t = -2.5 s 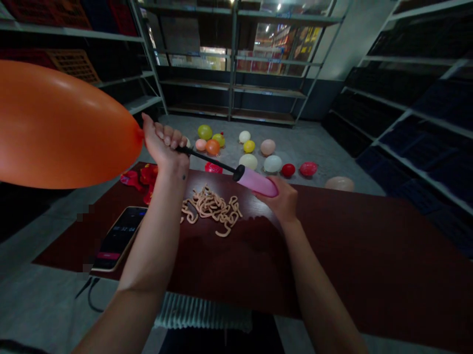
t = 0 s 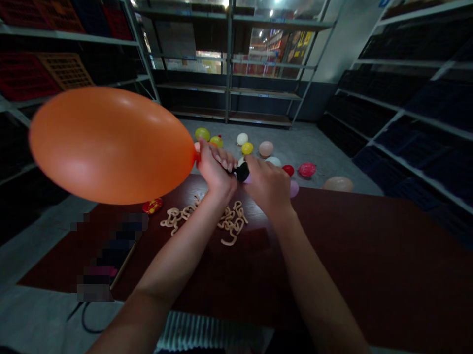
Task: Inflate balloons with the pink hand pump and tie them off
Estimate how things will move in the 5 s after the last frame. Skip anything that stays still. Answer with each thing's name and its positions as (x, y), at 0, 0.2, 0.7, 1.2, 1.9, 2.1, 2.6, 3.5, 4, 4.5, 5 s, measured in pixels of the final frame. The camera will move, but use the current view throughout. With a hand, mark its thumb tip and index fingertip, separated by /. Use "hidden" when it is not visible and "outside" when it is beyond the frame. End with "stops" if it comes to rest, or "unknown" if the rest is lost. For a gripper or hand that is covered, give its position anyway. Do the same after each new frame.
orange balloon with yellow print: (112, 146) (79, 135) (83, 155) (115, 154) (65, 136) (61, 148) (77, 142) (98, 145) (90, 146) (97, 168) (123, 143)
pink hand pump: (250, 176) (250, 169) (276, 166) (260, 174) (259, 173) (270, 173) (284, 176) (251, 180) (274, 181) (273, 176) (250, 178)
left hand: (192, 130)/(215, 161) (172, 125)/(197, 154) (151, 126)/(166, 151) (176, 129)/(197, 160) (167, 128)/(186, 156) (154, 121)/(176, 152) (162, 117)/(183, 156) (188, 124)/(205, 161) (160, 115)/(179, 152) (168, 126)/(182, 155) (190, 130)/(210, 163)
right hand: (244, 172)/(245, 165) (247, 167)/(252, 163) (274, 168)/(279, 163) (259, 175)/(264, 166) (252, 176)/(260, 169) (260, 180)/(268, 170) (276, 181)/(281, 172) (242, 186)/(253, 174) (263, 192)/(270, 182) (267, 181)/(275, 173) (245, 181)/(253, 175)

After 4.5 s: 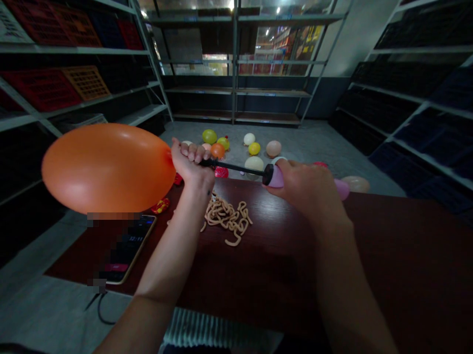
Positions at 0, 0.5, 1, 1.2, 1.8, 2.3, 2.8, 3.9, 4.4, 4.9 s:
orange balloon with yellow print: (108, 170) (130, 146) (90, 155) (82, 149) (85, 170) (124, 152) (80, 127) (122, 165) (97, 149) (81, 154)
pink hand pump: (276, 176) (252, 178) (256, 176) (263, 174) (273, 174) (254, 180) (258, 177) (258, 177) (254, 179) (274, 177)
left hand: (172, 129)/(185, 157) (192, 132)/(212, 163) (171, 122)/(188, 154) (156, 123)/(172, 152) (153, 121)/(172, 155) (191, 126)/(211, 165) (161, 115)/(185, 155) (181, 128)/(202, 163) (180, 122)/(199, 159) (149, 129)/(166, 151)
right hand: (270, 181)/(278, 173) (248, 181)/(256, 174) (248, 183)/(259, 172) (255, 182)/(264, 171) (267, 179)/(272, 160) (248, 183)/(256, 172) (249, 182)/(260, 172) (255, 181)/(260, 170) (246, 182)/(256, 174) (264, 187)/(271, 175)

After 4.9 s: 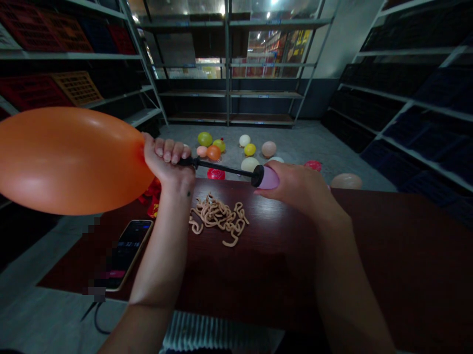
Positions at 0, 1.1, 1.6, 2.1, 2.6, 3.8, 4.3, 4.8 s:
orange balloon with yellow print: (74, 160) (128, 155) (71, 151) (85, 158) (129, 170) (80, 170) (120, 170) (94, 151)
pink hand pump: (267, 177) (244, 179) (262, 180) (271, 176) (253, 181) (265, 176) (256, 177) (248, 179)
left hand: (143, 134)/(160, 155) (185, 130)/(202, 165) (152, 125)/(169, 157) (149, 128)/(171, 160) (185, 136)/(207, 167) (148, 134)/(165, 158) (176, 138)/(196, 164) (176, 128)/(197, 163)
right hand: (258, 187)/(265, 175) (237, 186)/(246, 171) (253, 190)/(260, 177) (265, 181)/(268, 170) (248, 186)/(257, 177) (258, 182)/(264, 167) (253, 181)/(258, 167) (240, 185)/(249, 172)

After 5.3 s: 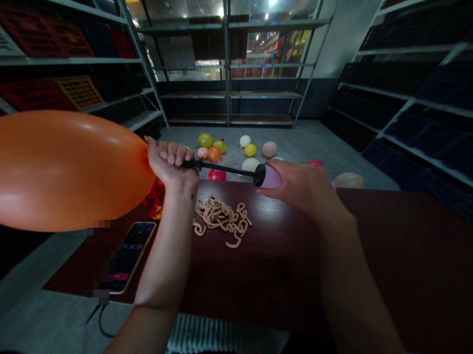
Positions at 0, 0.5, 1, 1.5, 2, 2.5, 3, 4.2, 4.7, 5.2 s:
orange balloon with yellow print: (70, 170) (77, 164) (134, 172) (80, 135) (87, 176) (87, 164) (113, 169) (83, 165) (134, 172) (128, 155)
pink hand pump: (269, 177) (270, 176) (253, 183) (256, 181) (266, 180) (262, 182) (249, 183) (267, 176) (253, 184) (244, 187)
left hand: (146, 128)/(164, 159) (152, 132)/(172, 162) (186, 137)/(210, 170) (164, 126)/(189, 162) (150, 133)/(166, 159) (166, 137)/(184, 162) (183, 133)/(205, 167) (157, 129)/(180, 162) (193, 140)/(215, 169) (196, 135)/(214, 164)
right hand: (262, 184)/(265, 169) (264, 181)/(268, 169) (248, 187)/(257, 178) (246, 188)/(256, 175) (257, 187)/(266, 175) (255, 186)/(264, 173) (240, 189)/(252, 177) (262, 181)/(267, 166) (247, 187)/(257, 179) (240, 191)/(239, 172)

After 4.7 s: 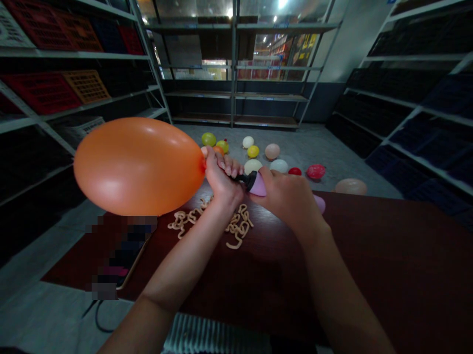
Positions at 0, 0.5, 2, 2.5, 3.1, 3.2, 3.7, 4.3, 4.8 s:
orange balloon with yellow print: (139, 167) (133, 150) (295, 160) (283, 165) (294, 160) (296, 157) (243, 158) (263, 151) (257, 165)
pink hand pump: (258, 185) (249, 188) (254, 263) stops
right hand: (250, 188)/(261, 180) (244, 192)/(243, 173) (270, 197)/(265, 190) (271, 197)/(266, 198) (279, 193)/(272, 192) (280, 193)/(273, 190) (253, 196)/(250, 193) (259, 191)/(259, 195) (251, 194)/(250, 197)

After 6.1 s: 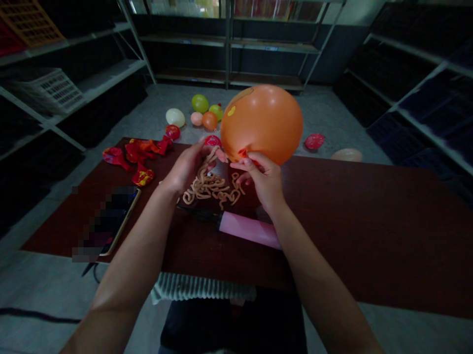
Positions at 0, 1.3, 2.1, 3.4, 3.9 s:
orange balloon with yellow print: (262, 125) (262, 124) (235, 124) (248, 127) (259, 119)
beige twist tie: (212, 155) (215, 149) (247, 155) (235, 172) hidden
left hand: (208, 136)/(217, 157) (217, 143)/(219, 149) (237, 168)/(244, 159) (233, 153)/(232, 152) (241, 163)/(244, 161)
right hand: (242, 156)/(239, 160) (239, 162)/(235, 163) (233, 165)/(227, 165) (228, 176)/(225, 179) (234, 172)/(232, 181)

